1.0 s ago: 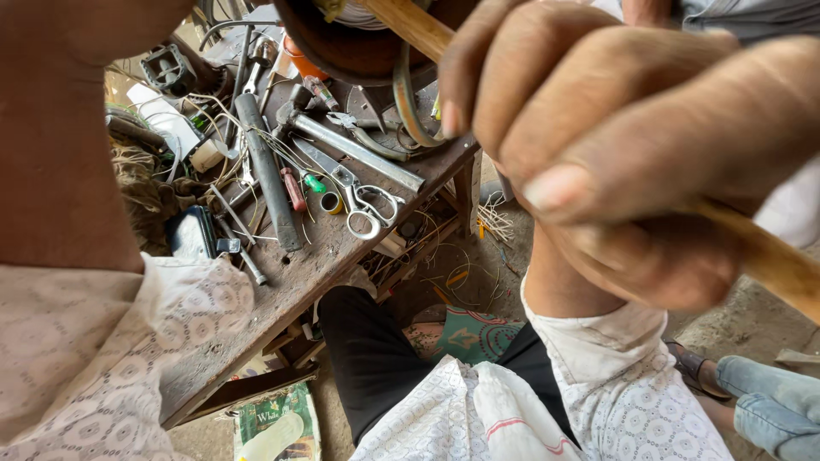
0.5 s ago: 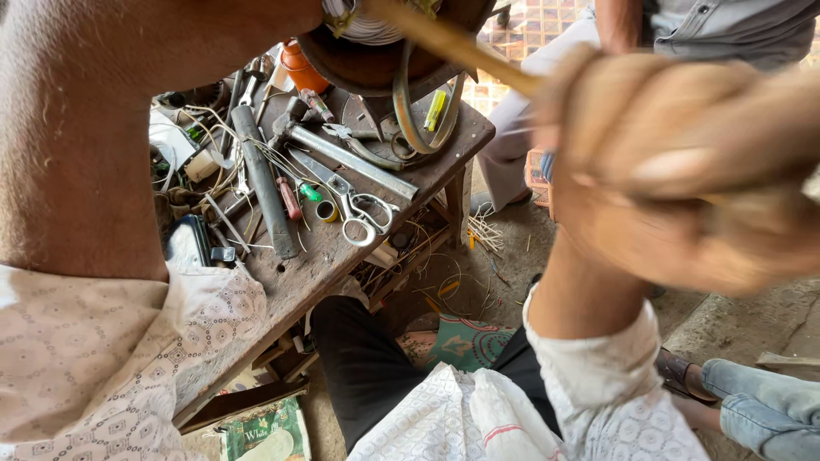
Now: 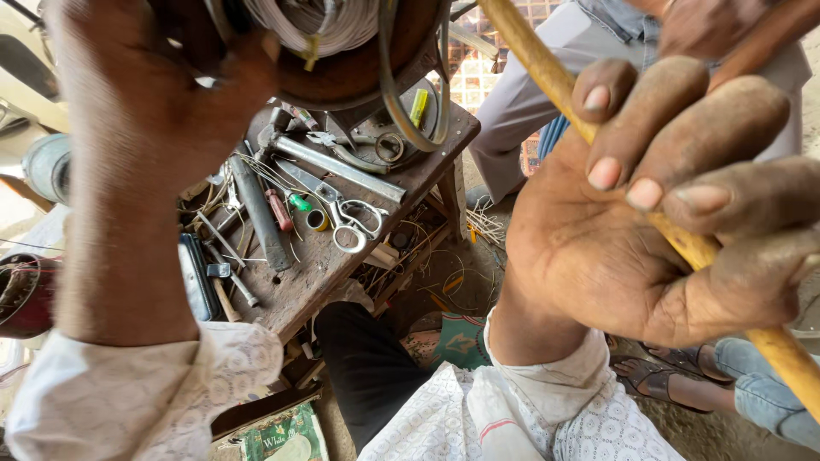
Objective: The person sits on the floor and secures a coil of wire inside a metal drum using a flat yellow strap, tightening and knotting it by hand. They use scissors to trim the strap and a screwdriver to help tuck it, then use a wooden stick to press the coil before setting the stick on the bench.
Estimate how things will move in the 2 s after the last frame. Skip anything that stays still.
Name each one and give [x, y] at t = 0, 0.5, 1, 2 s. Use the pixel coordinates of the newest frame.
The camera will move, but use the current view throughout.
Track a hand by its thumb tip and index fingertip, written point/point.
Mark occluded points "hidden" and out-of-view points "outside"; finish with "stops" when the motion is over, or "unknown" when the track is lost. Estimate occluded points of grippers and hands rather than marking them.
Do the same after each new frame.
wooden stick: [666, 225] [579, 175] [654, 62] [657, 139]
left hand: [233, 55]/[233, 24] [254, 87]/outside [318, 56]/outside [317, 41]/outside
right hand: [791, 265]/[675, 206] [633, 169]/[548, 135] outside [679, 55]/[580, 39]

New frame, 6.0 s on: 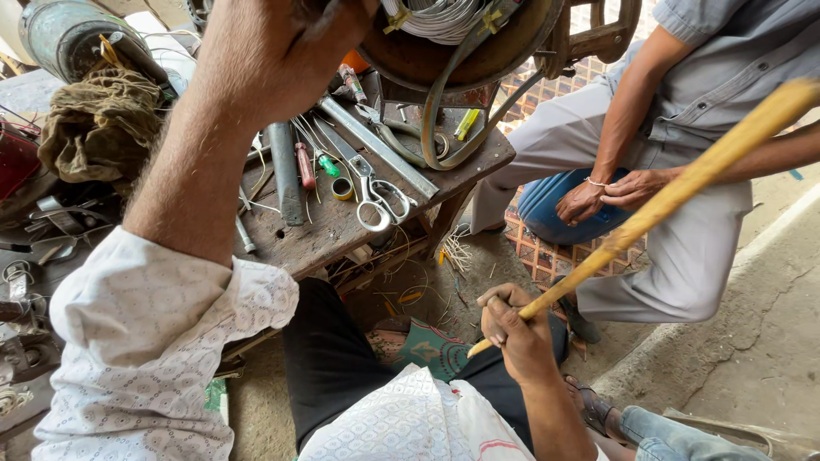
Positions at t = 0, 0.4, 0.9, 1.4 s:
wooden stick: [615, 243] [420, 260] [394, 224] [335, 167]
left hand: [344, 14]/[350, 9] [359, 111]/[352, 50] [381, 284]/[375, 277] [347, 314]/[340, 304]
right hand: [499, 303]/[485, 307] [441, 337]/[443, 341] [436, 318]/[436, 303] [333, 191]/[320, 152]

